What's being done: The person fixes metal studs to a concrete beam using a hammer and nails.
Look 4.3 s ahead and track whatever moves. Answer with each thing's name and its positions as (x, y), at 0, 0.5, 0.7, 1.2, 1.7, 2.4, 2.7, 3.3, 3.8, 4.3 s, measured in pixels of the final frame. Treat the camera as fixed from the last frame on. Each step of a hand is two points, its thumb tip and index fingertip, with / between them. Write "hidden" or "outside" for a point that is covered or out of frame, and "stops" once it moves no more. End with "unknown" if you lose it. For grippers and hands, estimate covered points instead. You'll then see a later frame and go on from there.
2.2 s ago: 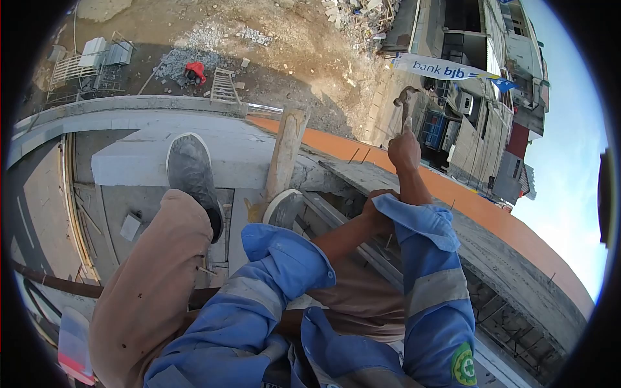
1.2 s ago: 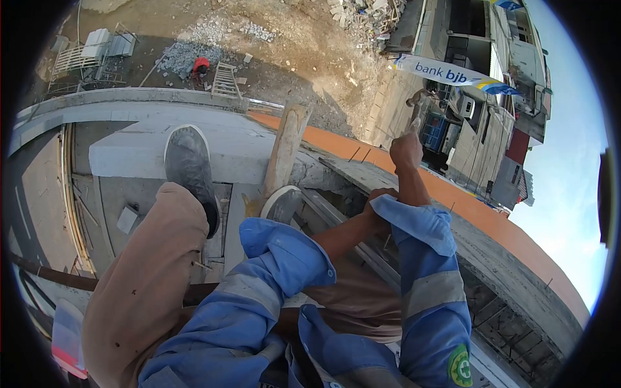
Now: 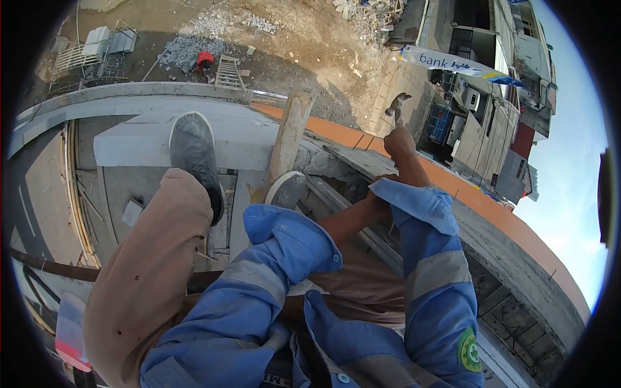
claw hammer: (399, 114) (416, 103) (388, 129) (389, 130) (387, 133) (393, 101) (387, 120) (419, 177) (396, 180) (393, 171)
left hand: (404, 207)/(403, 195) (407, 206)/(405, 193) (407, 205)/(405, 192) (410, 202)/(408, 188) (407, 206)/(400, 195) (400, 196)/(398, 183) (394, 200)/(397, 182) (390, 204)/(387, 186) (388, 204)/(394, 182) (393, 199)/(391, 182)
right hand: (395, 136)/(405, 122) (402, 127)/(417, 113) (387, 147)/(390, 148) (386, 140)/(390, 138) (392, 152)/(390, 150) (399, 134)/(396, 138) (380, 153)/(376, 153) (402, 213)/(394, 206) (382, 218)/(375, 206) (379, 209)/(372, 197)

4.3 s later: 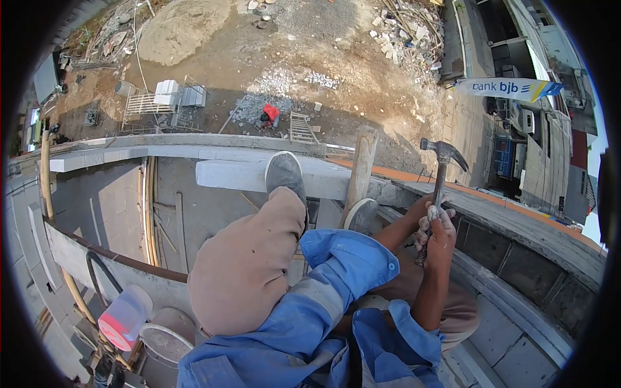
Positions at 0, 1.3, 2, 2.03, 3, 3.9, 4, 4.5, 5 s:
claw hammer: (440, 179) (443, 108) (446, 151) (446, 155) (458, 132) (445, 158) (454, 134) (452, 144) (445, 153)
left hand: (450, 213)/(448, 200) (451, 226)/(447, 198) (457, 217)/(456, 197) (456, 215)/(456, 197) (450, 206)/(451, 203) (449, 207)/(450, 204) (451, 206)/(452, 203) (451, 210)/(453, 201) (451, 211)/(454, 202)
right hand: (433, 211)/(427, 204) (441, 124)/(445, 112) (454, 168)/(454, 151) (452, 172)/(453, 159) (461, 153)/(462, 138) (451, 175)/(455, 167) (462, 154)/(463, 137) (459, 162)/(461, 147) (453, 170)/(455, 160)

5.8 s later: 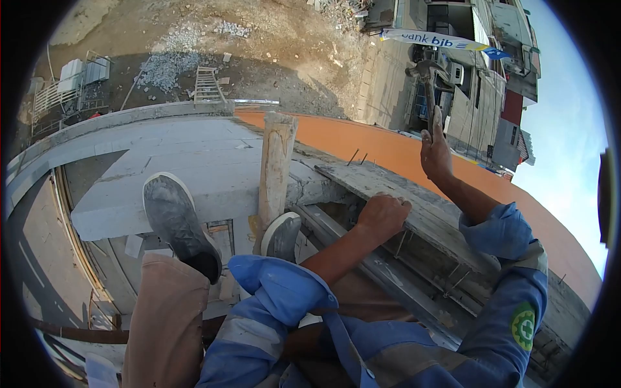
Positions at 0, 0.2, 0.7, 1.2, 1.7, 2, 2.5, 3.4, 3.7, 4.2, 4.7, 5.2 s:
claw hammer: (430, 95) (383, 137) (388, 145) (384, 152) (387, 156) (416, 98) (410, 117) (383, 149) (431, 97) (428, 95) (419, 101) (403, 107)
right hand: (420, 142)/(431, 117) (392, 158)/(392, 139) (397, 167)/(400, 153) (398, 170)/(398, 154) (400, 178)/(400, 159) (424, 128)/(428, 104) (417, 140)/(421, 119) (401, 173)/(402, 158) (429, 126)/(438, 107) (425, 122)/(434, 103) (419, 129)/(426, 110) (410, 133)/(416, 116)

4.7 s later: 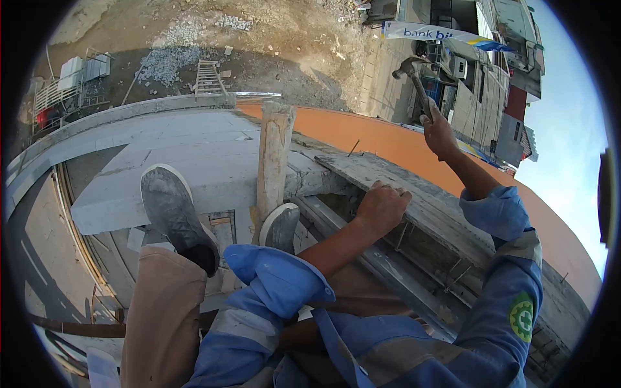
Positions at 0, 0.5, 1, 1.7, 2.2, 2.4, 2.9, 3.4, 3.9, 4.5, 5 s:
claw hammer: (420, 91) (404, 97) (407, 107) (422, 93) (434, 70) (447, 76) (445, 75) (397, 115) hidden outside (492, 382)
left hand: (399, 205)/(403, 199) (398, 205)/(401, 201) (399, 204)/(401, 202) (399, 206)/(403, 199) (398, 204)/(402, 198) (398, 204)/(402, 199) (398, 206)/(402, 200) (394, 213)/(398, 193) (444, 250)/(445, 219) (472, 250)/(477, 232) (458, 225)/(455, 212)
right hand: (421, 120)/(427, 101) (412, 124)/(418, 107) (414, 132)/(418, 117) (418, 124)/(430, 113) (437, 100)/(443, 81) (442, 113)/(455, 94) (443, 102)/(451, 88) (432, 158)/(426, 147) unknown

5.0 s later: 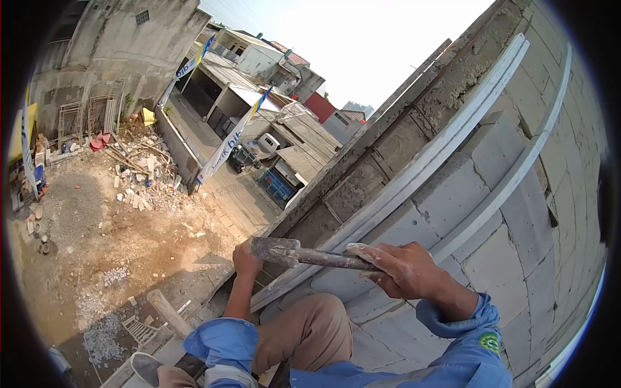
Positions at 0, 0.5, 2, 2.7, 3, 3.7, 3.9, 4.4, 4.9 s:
claw hammer: (315, 257) (303, 263) (296, 368) (305, 369) (302, 369) (296, 369) (293, 367) (309, 352) (214, 313)
left hand: (267, 246)/(257, 244) (272, 240)/(262, 236) (251, 243)/(242, 234) (248, 249)/(238, 245) (248, 244)/(237, 240) (262, 245)/(243, 240) (265, 250)/(249, 237) (273, 242)/(267, 243) (285, 252)/(261, 242)
right hand: (372, 276)/(356, 245) (365, 281)/(341, 250) (330, 376)/(314, 367) (334, 374)/(316, 365) (333, 374)/(313, 364) (330, 373)/(312, 365) (329, 373)/(312, 364) (341, 363)/(331, 357) (251, 352)/(238, 339)

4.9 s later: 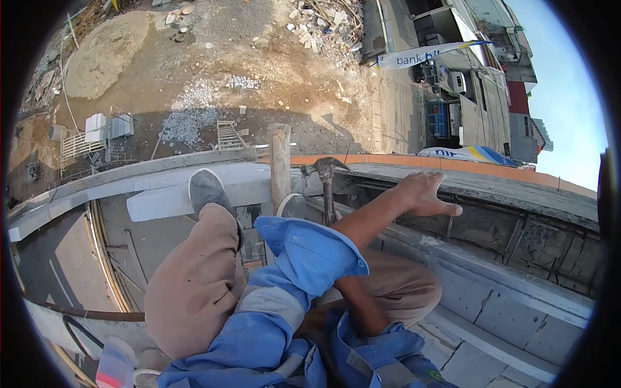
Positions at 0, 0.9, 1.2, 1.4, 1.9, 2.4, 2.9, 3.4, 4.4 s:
claw hammer: (328, 192) (357, 132) (352, 133) (367, 113) (372, 107) (361, 110) (350, 132) (369, 139) (369, 121)
left hand: (456, 215)/(437, 176) (452, 199)/(438, 178) (452, 199)/(438, 180) (452, 199)/(438, 178) (454, 199)/(440, 177) (452, 199)/(438, 176) (455, 206)/(439, 175) (431, 156)/(426, 143) (373, 205)/(360, 170)
right hand: (322, 254)/(326, 236) (340, 154)/(358, 141) (342, 149)/(355, 138) (356, 136)/(364, 126) (363, 127)/(373, 111) (355, 130)/(352, 131) (350, 145)/(350, 149) (371, 149)/(370, 156) (360, 137)/(363, 130)

